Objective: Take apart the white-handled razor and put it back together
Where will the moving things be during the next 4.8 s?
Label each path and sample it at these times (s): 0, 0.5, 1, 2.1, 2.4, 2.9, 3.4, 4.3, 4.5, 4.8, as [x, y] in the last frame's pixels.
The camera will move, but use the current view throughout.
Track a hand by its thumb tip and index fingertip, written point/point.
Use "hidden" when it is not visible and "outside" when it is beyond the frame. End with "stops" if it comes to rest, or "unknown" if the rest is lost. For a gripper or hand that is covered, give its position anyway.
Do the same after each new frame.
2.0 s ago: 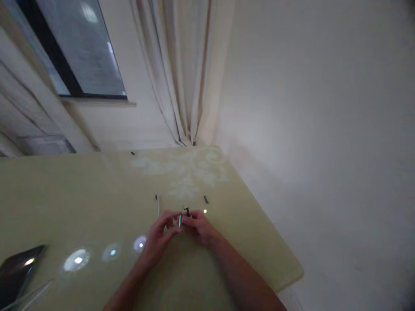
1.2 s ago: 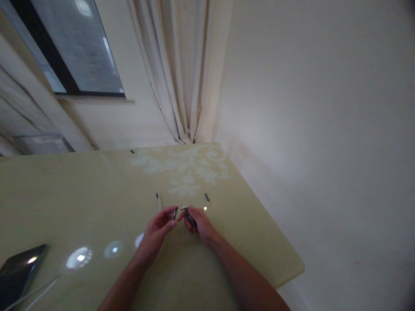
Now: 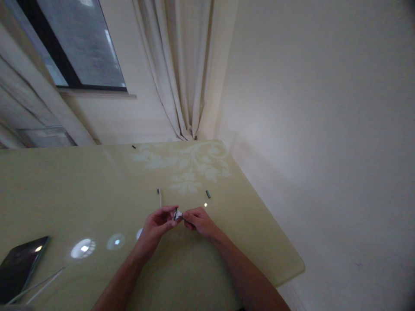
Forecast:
white razor handle: [187, 221] [186, 221] [186, 219] [222, 193] [220, 193] hidden hidden [223, 198] stops
razor blade cartridge: [175, 213] [176, 216] [176, 214] [217, 183] [215, 184] hidden hidden [216, 185] stops
razor blade cartridge: [208, 194] [208, 194] [208, 194] [208, 194] [208, 194] [208, 194] [203, 199] [192, 213] [190, 215] [188, 216]
white toothbrush with dark bristles: [160, 201] [160, 201] [160, 201] [158, 203] [161, 204] [216, 194] [217, 191] [201, 204] [200, 205] [197, 207]
left hand: [177, 222]/[176, 208] [179, 223]/[178, 213] [179, 219]/[177, 209] [165, 212]/[158, 223] [163, 211]/[160, 221] [202, 196]/[200, 195] [202, 200]/[199, 195] [190, 218]/[188, 217] [191, 219]/[187, 208] [190, 221]/[187, 208]
right hand: [183, 213]/[182, 227] [184, 214]/[190, 229] [184, 211]/[188, 226] [220, 188]/[219, 192] [218, 186]/[219, 189] [216, 183]/[211, 190] [214, 183]/[209, 188] [190, 206]/[194, 208] [188, 209]/[191, 211] [189, 207]/[186, 213]

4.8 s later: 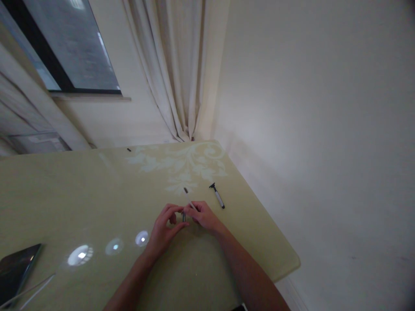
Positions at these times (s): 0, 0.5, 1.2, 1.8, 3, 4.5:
razor blade cartridge: [184, 217] [173, 208] [174, 208] [173, 209] [170, 206] [174, 209]
left hand: [187, 222]/[184, 209] [178, 212]/[172, 202] [178, 212]/[174, 202] [177, 212]/[173, 202] [175, 210]/[170, 201] [176, 213]/[175, 202]
right hand: [185, 208]/[183, 215] [189, 205]/[183, 199] [189, 206]/[182, 198] [188, 208]/[181, 202] [187, 210]/[181, 205] [187, 207]/[184, 209]

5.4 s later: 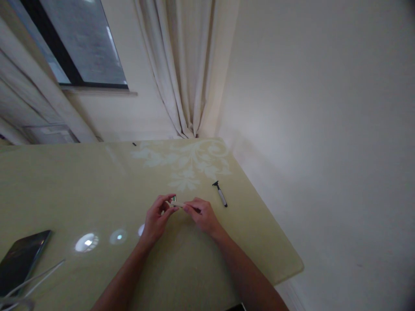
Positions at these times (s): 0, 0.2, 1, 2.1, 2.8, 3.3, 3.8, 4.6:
white toothbrush with dark bristles: [188, 207] [189, 205] [189, 202] [190, 199] [192, 194] [191, 198] [190, 201] [190, 202]
right hand: [186, 203]/[183, 207] [187, 202]/[184, 205] [189, 199]/[186, 200] [188, 197]/[186, 196] [191, 194]/[189, 195] [189, 197]/[187, 197] [189, 198]/[186, 197] [188, 200]/[185, 200]

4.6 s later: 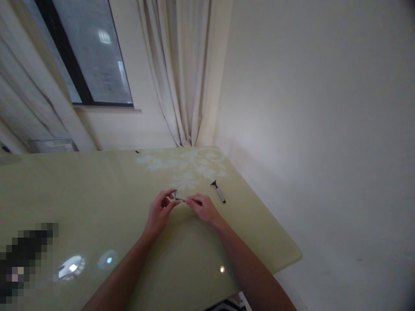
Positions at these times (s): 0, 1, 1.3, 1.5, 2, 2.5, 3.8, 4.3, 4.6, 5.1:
razor blade cartridge: [175, 195] [177, 197] [178, 198] [178, 196] [178, 195] [177, 196] [180, 196] [178, 197] [177, 195] [183, 199]
white toothbrush with dark bristles: [189, 201] [190, 199] [191, 201] [193, 196] [194, 195] [192, 197] [193, 197] [192, 199] [192, 196] [231, 181]
left hand: [179, 199]/[176, 190] [180, 200]/[178, 192] [181, 201]/[179, 192] [181, 200]/[179, 192] [181, 201]/[179, 192] [180, 200]/[178, 191] [182, 201]/[179, 193] [181, 200]/[179, 192] [179, 199]/[177, 190] [187, 203]/[180, 195]
right hand: [188, 199]/[185, 200] [189, 197]/[187, 199] [190, 196]/[187, 198] [191, 195]/[189, 196] [191, 194]/[189, 196] [189, 196]/[187, 198] [190, 195]/[188, 196] [189, 197]/[186, 199] [189, 197]/[187, 201] [229, 176]/[222, 178]

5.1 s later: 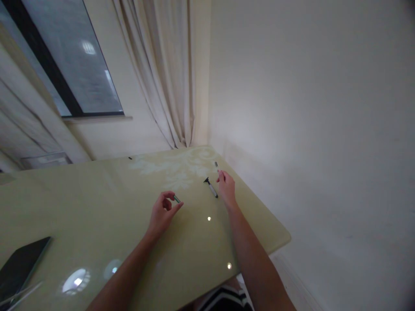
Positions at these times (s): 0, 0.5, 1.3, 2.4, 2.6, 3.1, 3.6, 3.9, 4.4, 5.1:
white razor handle: [212, 189] [212, 189] [212, 189] [210, 185] [210, 186] [164, 193] [161, 197] [160, 201] stops
razor blade cartridge: [206, 180] [206, 180] [206, 180] [206, 180] [205, 180] [161, 189] [157, 190] stops
razor blade cartridge: [177, 199] [201, 189] [201, 190] [174, 192] [142, 200] [149, 201] [146, 201] [145, 202] stops
white toothbrush with dark bristles: [220, 175] [222, 179] [222, 180] [222, 187] [222, 187] [222, 187] [222, 187] [222, 187] [177, 190] [175, 198]
left hand: [181, 202]/[174, 195] [203, 191]/[200, 187] [202, 192]/[198, 189] [176, 195]/[174, 190] [146, 200]/[143, 196] [149, 202]/[150, 198] [148, 203]/[148, 199] [148, 199]/[147, 198] [168, 206]/[159, 217] [168, 210]/[159, 218]
right hand: [220, 171]/[215, 175] [222, 185]/[218, 183] [223, 184]/[220, 184] [211, 186]/[210, 184] [211, 188]/[208, 186] [167, 199]/[165, 195] [161, 201]/[164, 193] [217, 186]/[215, 183] [182, 197]/[179, 194] [179, 195]/[181, 196]

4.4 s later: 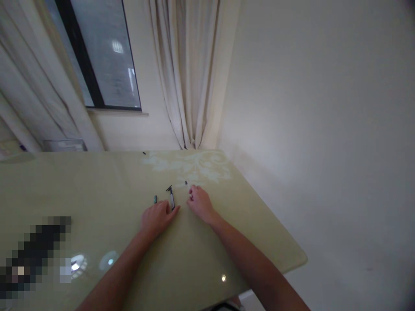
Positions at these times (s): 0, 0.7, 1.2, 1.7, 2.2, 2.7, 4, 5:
white razor handle: [172, 199] [172, 199] [172, 199] [172, 199] [172, 199] [172, 199] [172, 199] [195, 212]
razor blade cartridge: [169, 188] [169, 188] [169, 188] [169, 188] [169, 188] [169, 188] [169, 188] [185, 208]
left hand: [178, 205]/[168, 214] [177, 209]/[167, 216] [176, 211]/[166, 218] [159, 194]/[158, 201] [153, 192]/[149, 202] [160, 202]/[157, 213] [179, 202]/[169, 206] [188, 212]/[188, 202]
right hand: [192, 198]/[189, 195] [189, 196]/[190, 197] [192, 205]/[200, 209] [192, 205]/[201, 209] [192, 206]/[201, 210] [192, 206]/[201, 210] [189, 205]/[199, 210] [192, 206]/[191, 217]

